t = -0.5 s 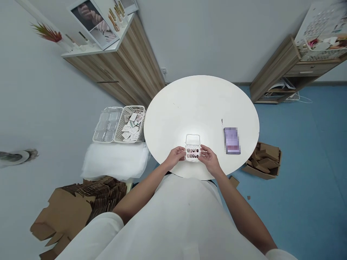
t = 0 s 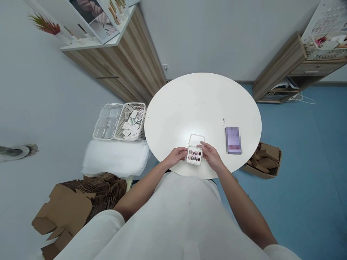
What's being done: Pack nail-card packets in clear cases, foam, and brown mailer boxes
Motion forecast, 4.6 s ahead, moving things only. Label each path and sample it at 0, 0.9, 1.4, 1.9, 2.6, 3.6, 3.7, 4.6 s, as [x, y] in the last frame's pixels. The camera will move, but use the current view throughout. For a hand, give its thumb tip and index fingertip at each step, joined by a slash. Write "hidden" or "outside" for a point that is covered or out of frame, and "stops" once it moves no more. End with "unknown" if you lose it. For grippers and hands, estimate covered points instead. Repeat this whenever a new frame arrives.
white card of press-on nails: [194, 155] [193, 153] [191, 153] [178, 148] [154, 138] [152, 128] stops
clear hinged plastic case: [195, 150] [193, 152] [191, 152] [178, 148] [154, 137] [152, 128] stops
left hand: [188, 153]/[191, 152] [189, 155]/[190, 149] [187, 156]/[188, 154] [172, 150]/[173, 146] [151, 141]/[149, 136] [151, 136]/[148, 130] [151, 137]/[148, 130] [146, 159]/[144, 155]
right hand: [203, 147]/[200, 143] [201, 151]/[200, 142] [197, 155]/[198, 150] [181, 150]/[185, 144] [152, 143]/[160, 136] [150, 134]/[157, 128] [151, 135]/[157, 128] [158, 157]/[163, 147]

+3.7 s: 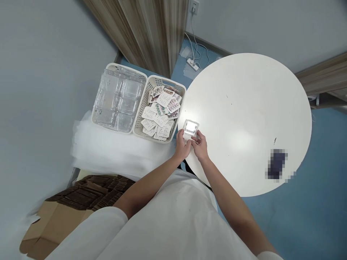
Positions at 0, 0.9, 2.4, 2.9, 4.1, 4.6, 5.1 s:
white foam sheet: hidden hidden [119, 154] [120, 164] [248, 163] [233, 157] [236, 155]
left hand: [189, 141]/[184, 130] [180, 169]/[174, 161] [139, 159]/[141, 154] [137, 165]/[138, 161] [229, 165]/[231, 149] [216, 167]/[213, 152] [217, 176]/[219, 165]
right hand: [192, 141]/[197, 130] [203, 175]/[205, 159] [150, 172]/[140, 168] [138, 165]/[135, 155] [267, 192]/[270, 181] [241, 179]/[242, 169] [238, 178]/[237, 169]

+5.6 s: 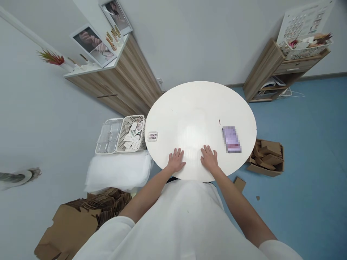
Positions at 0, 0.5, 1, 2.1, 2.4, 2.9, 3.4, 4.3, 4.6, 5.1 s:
white card of press-on nails: [153, 136] [153, 136] [153, 136] [154, 137] [165, 142] [193, 151] [192, 154] [190, 157] stops
clear hinged plastic case: [153, 136] [153, 136] [153, 136] [154, 137] [165, 142] [193, 151] [192, 154] [190, 157] stops
left hand: [184, 162]/[184, 152] [180, 163]/[181, 153] [153, 147]/[149, 140] [153, 143]/[152, 138] [164, 148]/[162, 142] [188, 158]/[187, 151] [188, 163]/[187, 155] [183, 169]/[184, 165] [184, 170]/[183, 165] [181, 162]/[182, 165]
right hand: [204, 157]/[201, 151] [203, 158]/[201, 150] [170, 154]/[170, 147] [155, 145]/[159, 139] [169, 150]/[170, 143] [200, 162]/[197, 154] [200, 165]/[195, 158] [200, 167]/[199, 167] stops

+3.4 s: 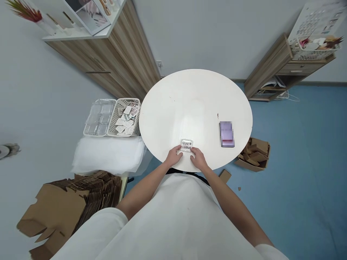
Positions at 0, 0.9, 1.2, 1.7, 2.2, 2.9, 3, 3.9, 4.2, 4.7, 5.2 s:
white foam sheet: [186, 134] [187, 137] [186, 138] [186, 136] [188, 134] [187, 133] [188, 133] [182, 140] stops
left hand: [181, 154]/[182, 146] [176, 158]/[178, 155] [177, 160]/[176, 155] [175, 152]/[176, 154] [176, 147]/[177, 145] [178, 157]/[183, 151] [179, 155]/[183, 150] [176, 158]/[178, 156] [177, 152]/[180, 146] [175, 148]/[177, 146] [174, 149]/[176, 142]
right hand: [193, 157]/[190, 149] [193, 158]/[192, 158] [193, 159]/[192, 160] [195, 158]/[194, 159] [195, 151]/[195, 153] [188, 157]/[188, 151] [188, 156]/[188, 150] [183, 161]/[184, 159] [186, 152]/[187, 152] [189, 147]/[188, 146] [192, 149]/[192, 143]

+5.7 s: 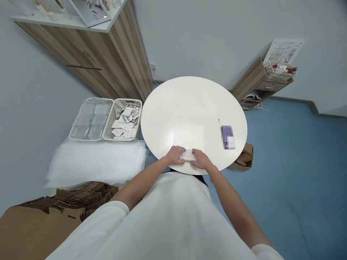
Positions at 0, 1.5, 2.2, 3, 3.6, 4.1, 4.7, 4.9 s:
white foam sheet: [189, 147] [189, 144] [186, 142] [189, 143] [188, 143] [181, 146] [184, 145] [187, 144]
left hand: [184, 162]/[187, 153] [178, 148]/[178, 141] [190, 162]/[195, 149] [193, 162]/[194, 147] [185, 158]/[186, 147] [175, 150]/[168, 147] [178, 153]/[176, 153] [184, 154]/[182, 153]
right hand: [193, 163]/[191, 154] [203, 151]/[208, 145] [197, 149]/[201, 143] [199, 151]/[199, 151] [194, 155]/[192, 147] [186, 156]/[187, 148] stops

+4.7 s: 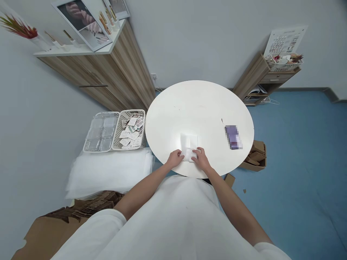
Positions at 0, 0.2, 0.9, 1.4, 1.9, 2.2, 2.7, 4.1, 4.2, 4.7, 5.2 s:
white foam sheet: [189, 148] [191, 147] [190, 145] [189, 145] [190, 160] [190, 161] [191, 154] [191, 152] [191, 152] [171, 141] [156, 131]
left hand: [184, 157]/[182, 157] [189, 157]/[188, 157] [190, 159]/[192, 151] [191, 159]/[191, 149] [188, 177]/[190, 162] [188, 173]/[190, 162] [188, 157]/[187, 155] [187, 159]/[183, 153] [188, 159]/[184, 153] [169, 150]/[166, 143] [157, 141]/[153, 134]
right hand: [193, 159]/[192, 152] [191, 157]/[192, 151] [195, 154]/[194, 150] [192, 162]/[189, 153] [193, 170]/[190, 163] [193, 176]/[190, 162] [194, 158]/[193, 156] [201, 163]/[199, 155] [198, 163]/[196, 154] [176, 150]/[176, 142] [158, 139]/[160, 132]

